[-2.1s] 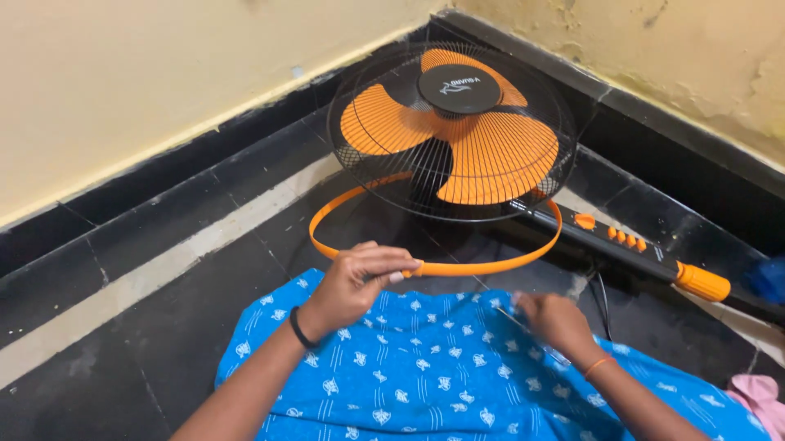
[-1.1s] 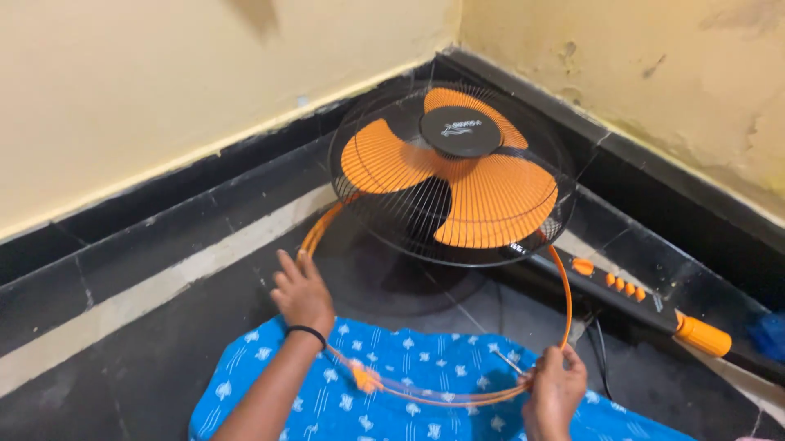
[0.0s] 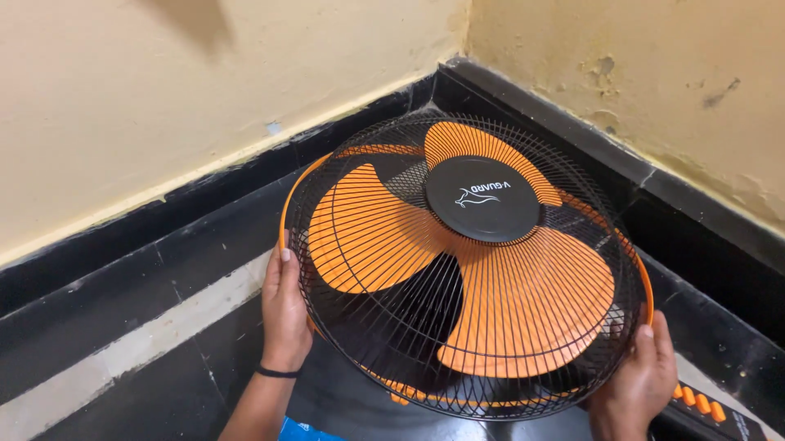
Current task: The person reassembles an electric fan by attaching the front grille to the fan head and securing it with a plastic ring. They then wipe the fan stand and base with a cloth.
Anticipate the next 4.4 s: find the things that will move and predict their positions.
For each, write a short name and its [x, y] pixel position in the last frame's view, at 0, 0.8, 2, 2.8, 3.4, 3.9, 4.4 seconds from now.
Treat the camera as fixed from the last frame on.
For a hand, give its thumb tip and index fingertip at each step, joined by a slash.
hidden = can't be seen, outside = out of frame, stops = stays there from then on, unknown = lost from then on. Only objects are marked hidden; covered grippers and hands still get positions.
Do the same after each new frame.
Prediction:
orange plastic ring: [466, 277] [457, 282] [463, 269] [479, 252] [485, 241] [482, 243] [468, 244]
black wire front grille: [466, 245] [468, 243] [470, 238] [480, 234] [484, 228] [483, 229] [477, 230]
left hand: [288, 251]/[292, 228] [288, 202]/[304, 209] [301, 163]/[297, 187] [286, 235]/[302, 251] [327, 283]/[331, 286] [315, 275]/[323, 288] [297, 273]/[307, 311]
right hand: [646, 329]/[647, 304] [642, 249]/[621, 248] [633, 215]/[616, 201] unknown

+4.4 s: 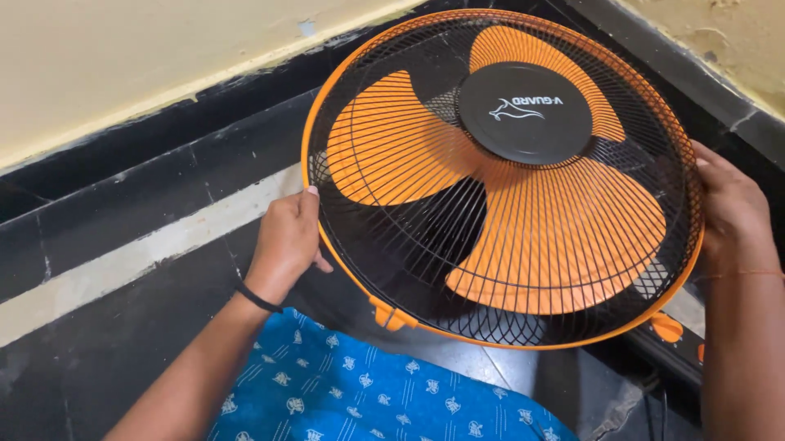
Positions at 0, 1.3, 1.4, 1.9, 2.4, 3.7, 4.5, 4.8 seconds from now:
orange plastic ring: [503, 179] [474, 195] [477, 195] [495, 203] [500, 210] [501, 213] [504, 207] [499, 211]
black wire front grille: [513, 159] [483, 172] [486, 172] [503, 180] [512, 188] [511, 190] [518, 195] [515, 201]
left hand: [316, 187]/[325, 226] [289, 170]/[309, 154] [294, 173]/[312, 156] [304, 123]/[320, 123] [339, 61]/[359, 92] [351, 61]/[346, 85] [366, 58]/[376, 81] [393, 35]/[411, 51]
right hand: [699, 163]/[680, 142] [690, 154]/[672, 145] [686, 156]/[672, 146] [678, 140]/[669, 122] [670, 124]/[652, 127] [659, 85]/[648, 109] [635, 79]/[617, 61] [621, 48]/[606, 72]

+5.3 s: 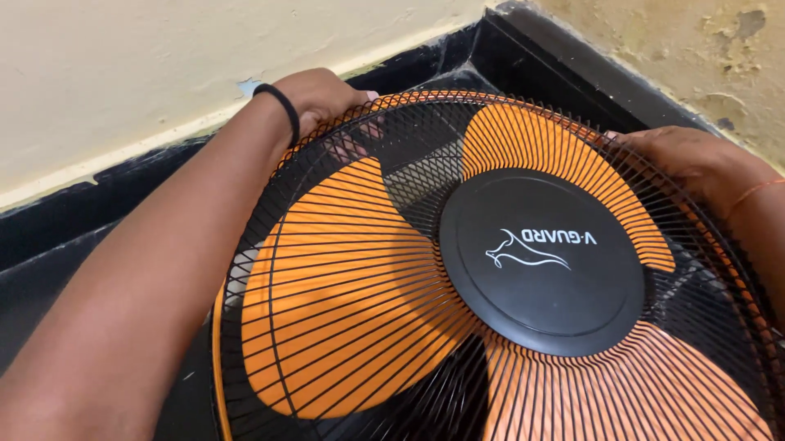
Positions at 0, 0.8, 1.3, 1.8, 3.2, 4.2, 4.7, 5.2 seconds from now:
orange plastic ring: [497, 312] [495, 310] [498, 318] [513, 306] [452, 309] [454, 316] stops
black wire front grille: [521, 300] [515, 301] [516, 301] [532, 300] [469, 290] [473, 293] [475, 298] [479, 287]
left hand: [375, 90]/[362, 121] [382, 92]/[378, 121] [381, 98]/[384, 129] [377, 105]/[384, 132] [349, 112]/[356, 134] [360, 96]/[358, 126] [353, 99]/[358, 121] [358, 102]/[364, 126]
right hand: [618, 134]/[607, 158] [617, 132]/[618, 166] [609, 140]/[605, 171] [719, 217]/[691, 215] [726, 316]/[717, 303] [677, 206]/[660, 216] [668, 191]/[661, 207] [659, 191]/[650, 199]

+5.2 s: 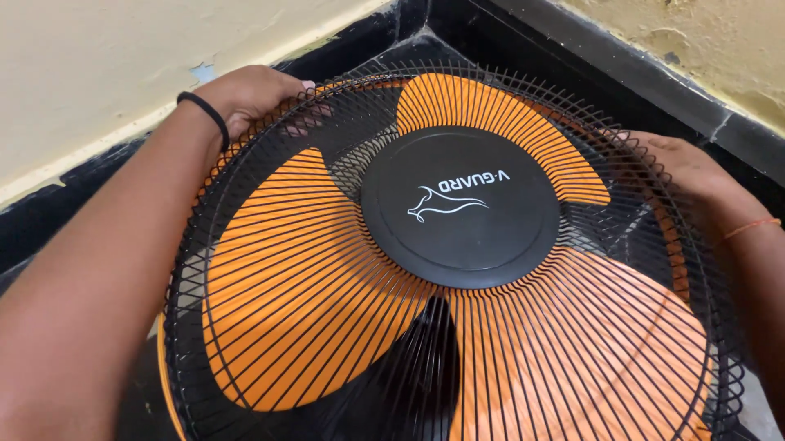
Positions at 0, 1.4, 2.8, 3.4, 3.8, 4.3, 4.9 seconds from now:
orange plastic ring: [435, 288] [439, 266] [434, 277] [429, 234] [435, 225] [429, 224] [410, 214]
black wire front grille: [456, 255] [454, 249] [430, 254] [442, 253] [452, 240] [432, 238] [410, 255]
left hand: [313, 82]/[323, 107] [320, 63]/[301, 94] [288, 125]/[288, 124] [309, 146]/[284, 112] [336, 134]/[277, 100] [319, 130]/[270, 93] outside
right hand: [620, 140]/[615, 149] [620, 133]/[613, 135] [658, 198]/[668, 182] [632, 200]/[636, 196] [634, 203]/[647, 184] [631, 209]/[649, 192] [693, 341]/[683, 327]

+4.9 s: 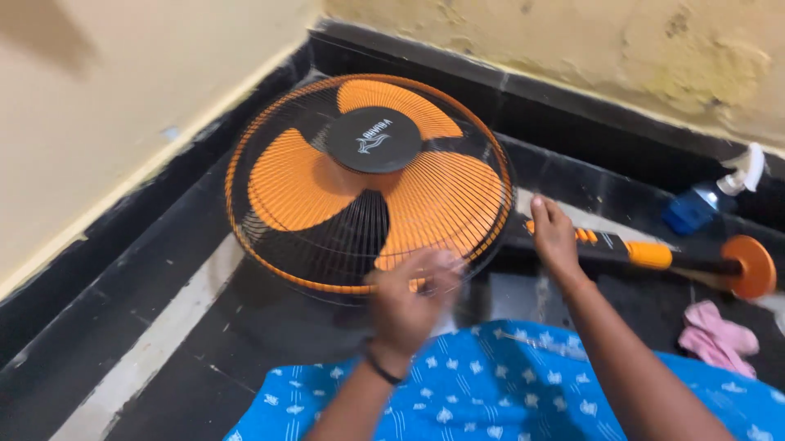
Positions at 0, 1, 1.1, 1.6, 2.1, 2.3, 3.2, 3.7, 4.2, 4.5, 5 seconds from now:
clear tester screwdriver: [542, 343] [694, 390] outside [666, 359] stops
pink cloth: [718, 339] [718, 339] [718, 339] [718, 339] [717, 293] [695, 271] [754, 263] outside outside outside outside
left hand: [452, 272]/[445, 261] [509, 401]/[462, 383] [532, 413]/[477, 393] [535, 429]/[523, 414] [589, 281]/[594, 230] [579, 286]/[582, 251] [683, 301]/[660, 274] [683, 297]/[662, 276] [675, 301]/[661, 282] stops
right hand: [537, 199]/[535, 199] [623, 365]/[621, 364] [715, 381]/[708, 373] [635, 352]/[638, 351] [702, 314]/[709, 297] [644, 281]/[644, 253] [743, 288]/[733, 266] outside [772, 282]/[778, 279] outside [783, 284]/outside

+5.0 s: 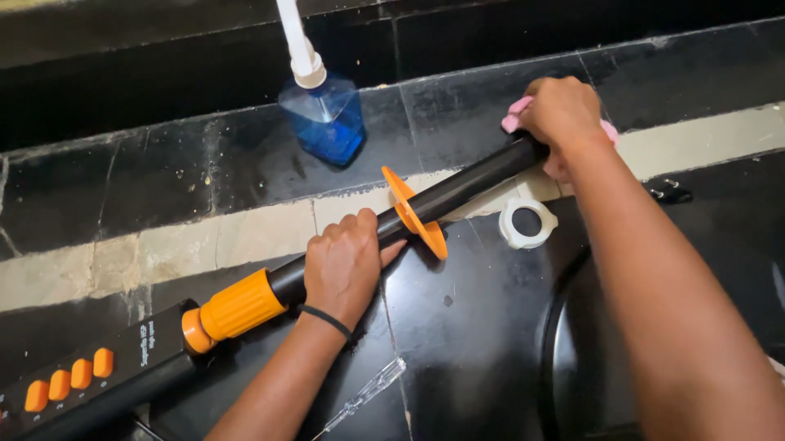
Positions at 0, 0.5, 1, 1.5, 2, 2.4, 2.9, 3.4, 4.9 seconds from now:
pink cloth: [554, 135] [583, 163] [566, 152] [579, 153] [569, 143] [570, 138] [489, 162] [486, 158] hidden
left hand: [400, 245]/[366, 237] [406, 233]/[368, 223] [401, 252]/[369, 243] [403, 245]/[372, 238] [403, 247]/[367, 239] [404, 238]/[364, 228] [399, 227]/[362, 214] [403, 229]/[366, 215] outside
right hand: [526, 111]/[530, 99] [588, 180]/[580, 147] [534, 118]/[550, 124] [574, 141]/[577, 107] [529, 125]/[533, 118] [584, 102]/[574, 101] [456, 192]/[481, 155] [482, 170]/[477, 126] outside

